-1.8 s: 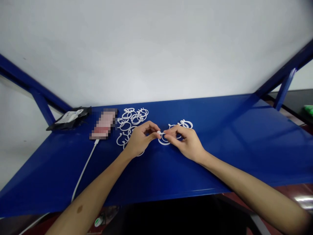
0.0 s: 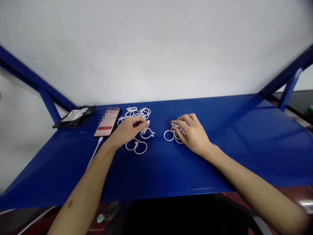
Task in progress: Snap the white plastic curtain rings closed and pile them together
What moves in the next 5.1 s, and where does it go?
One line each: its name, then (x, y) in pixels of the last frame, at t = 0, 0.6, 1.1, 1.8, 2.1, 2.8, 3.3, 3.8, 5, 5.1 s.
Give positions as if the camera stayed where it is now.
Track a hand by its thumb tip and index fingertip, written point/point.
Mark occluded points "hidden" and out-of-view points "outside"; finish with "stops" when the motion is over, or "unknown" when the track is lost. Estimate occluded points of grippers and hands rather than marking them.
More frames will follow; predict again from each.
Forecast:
white plastic curtain ring: (147, 133) (162, 140) (170, 147) (170, 135) (170, 134) (168, 138) (168, 136) (182, 125) hidden hidden
white plastic curtain ring: hidden hidden (167, 142) (148, 134) hidden hidden hidden (142, 130) (163, 129) (163, 131)
left hand: (148, 124)/(146, 129) (161, 138)/(160, 141) (164, 144)/(166, 142) (149, 128)/(155, 132) (161, 133)/(169, 129) (167, 133)/(163, 132) (162, 129)/(159, 129) (147, 132)/(149, 128) (164, 134)/(164, 124) (165, 136)/(167, 124)
right hand: (174, 127)/(171, 122) (165, 139)/(162, 135) (169, 137)/(165, 139) (173, 130)/(170, 127) (172, 128)/(173, 135) (172, 134)/(167, 131) (172, 132)/(168, 132) (182, 120)/(181, 117) (171, 132)/(171, 131) (171, 133)/(171, 134)

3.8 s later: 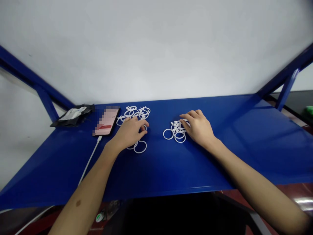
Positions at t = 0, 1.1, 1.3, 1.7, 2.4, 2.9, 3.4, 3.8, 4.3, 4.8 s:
white plastic curtain ring: (142, 129) (162, 128) (162, 130) (166, 132) (168, 134) (169, 143) (181, 122) hidden hidden hidden
white plastic curtain ring: (140, 147) (140, 147) (140, 147) (140, 147) (140, 147) (140, 147) (140, 147) (146, 139) (165, 137) (163, 143)
left hand: (147, 131)/(149, 127) (163, 133)/(164, 123) (165, 135)/(166, 123) (167, 135)/(167, 125) (166, 131)/(161, 134) (168, 132)/(162, 137) (143, 138)/(145, 135) (148, 133)/(148, 135) (164, 134)/(165, 129) (164, 139)/(163, 137)
right hand: (182, 120)/(180, 117) (170, 131)/(170, 130) (170, 132)/(170, 133) (170, 135)/(169, 128) (172, 129)/(169, 126) (170, 138)/(167, 140) (182, 118)/(180, 118) (179, 120)/(177, 118) (169, 134)/(168, 130) (167, 138)/(166, 140)

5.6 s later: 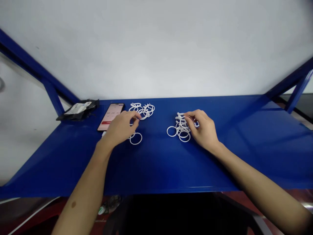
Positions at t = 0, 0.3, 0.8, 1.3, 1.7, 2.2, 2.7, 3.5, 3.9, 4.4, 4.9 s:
white plastic curtain ring: hidden hidden (152, 134) (170, 137) (171, 142) (173, 133) (184, 118) hidden hidden hidden hidden
white plastic curtain ring: (136, 138) (136, 138) (136, 138) (136, 138) (136, 138) (136, 138) (131, 130) (168, 139) (169, 144) (171, 146) (175, 131)
left hand: (140, 121)/(142, 119) (134, 133)/(139, 129) (151, 128)/(156, 128) (167, 135)/(167, 127) (169, 136)/(166, 132) (165, 130)/(161, 129) (134, 125)/(129, 124) (163, 134)/(167, 132) (169, 138)/(166, 136) (169, 139)/(168, 141) (158, 124)/(157, 122)
right hand: (186, 118)/(184, 117) (188, 115)/(184, 115) (176, 129)/(172, 123) (173, 134)/(169, 130) (172, 137)/(171, 139) (175, 132)/(171, 132) (188, 116)/(185, 114) (169, 139)/(167, 135) (170, 137)/(169, 137) (173, 140)/(170, 143) (175, 128)/(175, 129)

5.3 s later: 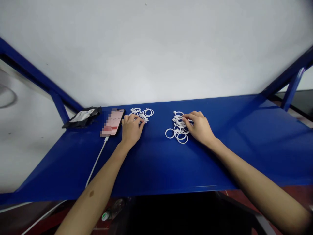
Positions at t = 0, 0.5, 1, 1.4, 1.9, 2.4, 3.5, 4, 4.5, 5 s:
white plastic curtain ring: hidden (143, 121) (147, 124) (169, 135) (169, 147) (169, 145) (180, 128) hidden hidden hidden
white plastic curtain ring: hidden hidden hidden hidden hidden hidden hidden (142, 123) (150, 124) (166, 142)
left hand: (144, 122)/(144, 122) (139, 120)/(139, 122) (145, 120)/(145, 121) (167, 137)/(164, 137) (169, 144)/(163, 141) (169, 141)/(166, 140) (150, 128)/(149, 122) (146, 126)/(145, 128) (148, 122)/(149, 117) (163, 138)/(162, 135)
right hand: (184, 118)/(182, 118) (176, 127)/(173, 122) (171, 132)/(168, 129) (172, 132)/(169, 129) (170, 141)/(169, 143) (169, 140)/(170, 141) (178, 124)/(178, 125) (184, 118)/(182, 116) (173, 131)/(170, 126) (169, 139)/(167, 139)

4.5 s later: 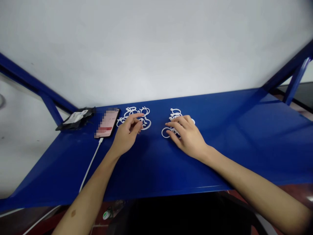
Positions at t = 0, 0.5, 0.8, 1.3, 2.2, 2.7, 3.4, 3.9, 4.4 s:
white plastic curtain ring: (145, 123) (162, 143) (163, 150) (168, 136) hidden hidden hidden hidden hidden
white plastic curtain ring: (139, 123) (139, 123) (139, 123) (139, 123) (157, 135) (163, 139) (165, 150) (179, 121) hidden
white plastic curtain ring: (144, 112) (144, 112) (144, 112) (144, 112) (144, 112) (144, 112) (144, 112) (144, 112) (154, 121)
left hand: (142, 122)/(144, 116) (158, 138)/(158, 134) (158, 143)/(158, 141) (152, 130)/(151, 126) (154, 129)/(151, 132) (161, 137)/(155, 135) (163, 142)/(159, 141) (148, 120)/(146, 116) (155, 128)/(155, 127)
right hand: (168, 131)/(165, 125) (165, 138)/(163, 139) (162, 145)/(162, 147) (167, 134)/(164, 135) (158, 148)/(159, 136) (167, 134)/(162, 133) (166, 144)/(163, 148) (179, 118)/(175, 116) (170, 127)/(169, 120)

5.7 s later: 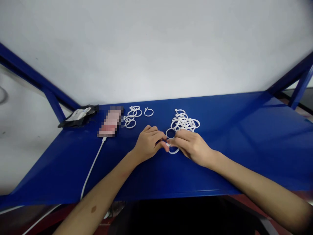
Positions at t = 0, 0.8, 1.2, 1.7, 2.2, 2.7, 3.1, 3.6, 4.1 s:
white plastic curtain ring: (149, 112) (151, 122) (168, 130) (173, 138) (173, 146) (179, 127) hidden hidden hidden
white plastic curtain ring: hidden hidden hidden hidden hidden hidden hidden (169, 129) (173, 138)
left hand: (171, 146)/(164, 142) (154, 126)/(154, 125) (168, 137)/(172, 137) (170, 139)/(166, 132) (174, 143)/(166, 139) (154, 121)/(152, 116) (138, 109)/(137, 110) (165, 135)/(170, 133) (168, 143)/(165, 136)
right hand: (175, 142)/(168, 144) (183, 121)/(178, 117) (173, 132)/(170, 124) (175, 133)/(171, 132) (174, 139)/(170, 141) (179, 124)/(173, 120) (181, 121)/(178, 116) (174, 130)/(172, 123) (174, 133)/(169, 130)

